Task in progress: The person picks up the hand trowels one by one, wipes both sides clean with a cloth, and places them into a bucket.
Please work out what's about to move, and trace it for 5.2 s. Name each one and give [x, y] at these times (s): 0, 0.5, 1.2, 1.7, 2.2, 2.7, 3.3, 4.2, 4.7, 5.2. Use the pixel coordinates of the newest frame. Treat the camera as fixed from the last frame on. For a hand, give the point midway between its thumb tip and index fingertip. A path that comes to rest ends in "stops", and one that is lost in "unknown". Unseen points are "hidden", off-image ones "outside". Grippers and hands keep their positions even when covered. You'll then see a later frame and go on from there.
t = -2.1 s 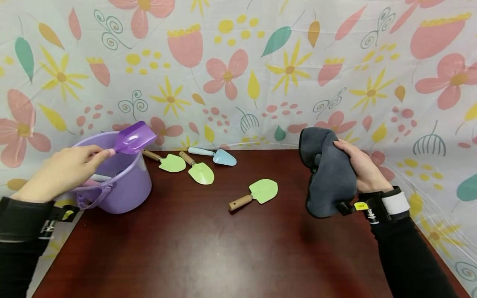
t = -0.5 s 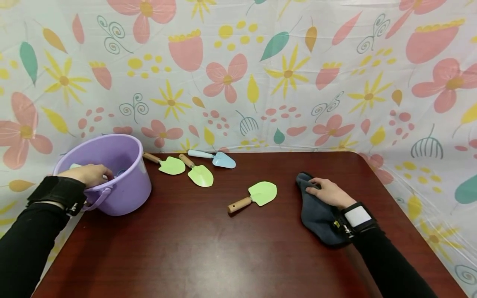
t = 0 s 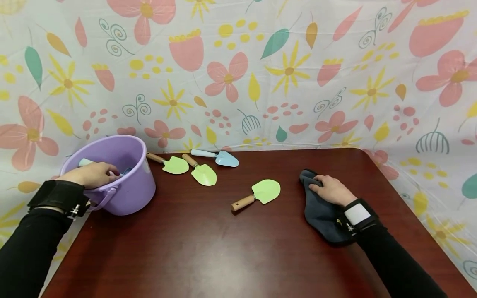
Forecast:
dark gray cloth: [325, 210] [325, 210] [326, 210] [323, 209] [319, 209] [308, 211] [279, 199] [243, 178] [245, 176] [260, 169]
wide green trowel with wooden handle: [259, 195] [259, 195] [259, 195] [259, 195] [259, 195] [257, 196] [244, 169] [240, 153] [243, 155] [245, 163]
left hand: [126, 179] [134, 165] [179, 159] [228, 183] [256, 199] [257, 201] [242, 178] [236, 167] [242, 167] [249, 167]
right hand: [319, 182] [325, 181] [328, 188] [314, 191] [310, 193] [305, 198] [279, 177] [241, 162] [247, 157] [263, 150]

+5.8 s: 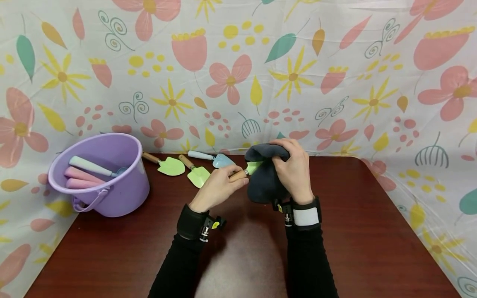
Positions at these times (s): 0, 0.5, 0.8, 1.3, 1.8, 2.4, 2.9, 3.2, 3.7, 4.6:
dark gray cloth: [267, 173] [276, 164] [279, 157] [254, 153] [246, 151] [283, 146] [259, 150] [249, 148] [259, 149] [306, 147]
wide green trowel with wooden handle: [250, 171] [246, 163] [247, 169] [240, 171] [234, 166] [243, 159] [237, 158] [233, 164] [240, 161] [255, 156]
left hand: [254, 178] [246, 173] [248, 178] [249, 175] [243, 169] [242, 169] [242, 167] [241, 168] [246, 169] [253, 169]
right hand: [280, 147] [292, 139] [296, 134] [259, 147] [250, 158] [292, 141] [268, 146] [251, 155] [261, 149] [317, 137]

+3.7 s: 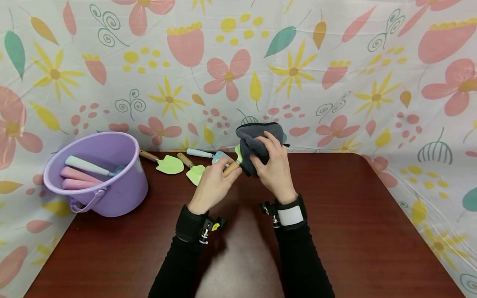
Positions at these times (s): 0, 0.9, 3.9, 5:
dark gray cloth: [259, 147] [307, 145] [248, 157] [260, 154]
wide green trowel with wooden handle: [240, 160] [255, 155] [245, 158] [244, 166]
left hand: [246, 168] [253, 168] [240, 174] [238, 180]
right hand: [260, 147] [319, 135] [272, 145] [280, 141]

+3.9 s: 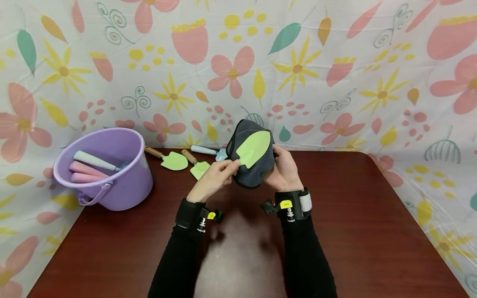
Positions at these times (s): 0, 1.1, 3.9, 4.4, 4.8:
dark gray cloth: [251, 154] [263, 151] hidden hidden hidden
wide green trowel with wooden handle: [247, 156] [247, 164] [216, 155] [166, 141] [123, 138]
left hand: [242, 171] [241, 177] [214, 166] [163, 150] [121, 148]

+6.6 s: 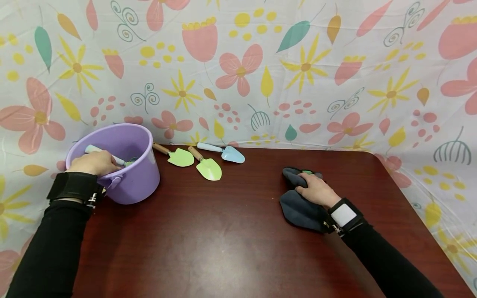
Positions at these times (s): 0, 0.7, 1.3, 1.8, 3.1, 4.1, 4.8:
dark gray cloth: [304, 203] [305, 202] [305, 201] [302, 200] [304, 169] [278, 149] [259, 156]
wide green trowel with wooden handle: [124, 166] [116, 170] [108, 174] stops
narrower green trowel with wooden handle: [206, 165] [206, 165] [206, 165] [206, 165] [222, 158] [238, 154] [238, 157]
left hand: [129, 170] [142, 145] [206, 153] [216, 151] [219, 158] [238, 163] [243, 165]
right hand: [304, 181] [307, 183] [301, 191] [298, 196] [314, 156] [289, 139] [265, 148]

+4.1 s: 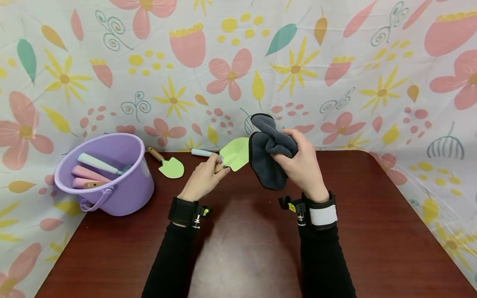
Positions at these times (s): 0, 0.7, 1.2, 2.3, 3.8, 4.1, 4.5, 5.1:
dark gray cloth: [270, 152] [251, 159] [247, 162] [274, 156] [262, 163] [272, 161] [266, 159] [259, 159]
narrower green trowel with wooden handle: [230, 159] [229, 162] [226, 167] [241, 166] [238, 168] [240, 167] [234, 160] [234, 156]
left hand: [231, 168] [236, 170] [235, 171] [244, 172] [244, 176] [245, 174] [241, 166] [242, 164]
right hand: [281, 142] [258, 151] [247, 163] [279, 145] [269, 154] [280, 151] [272, 155] [263, 156]

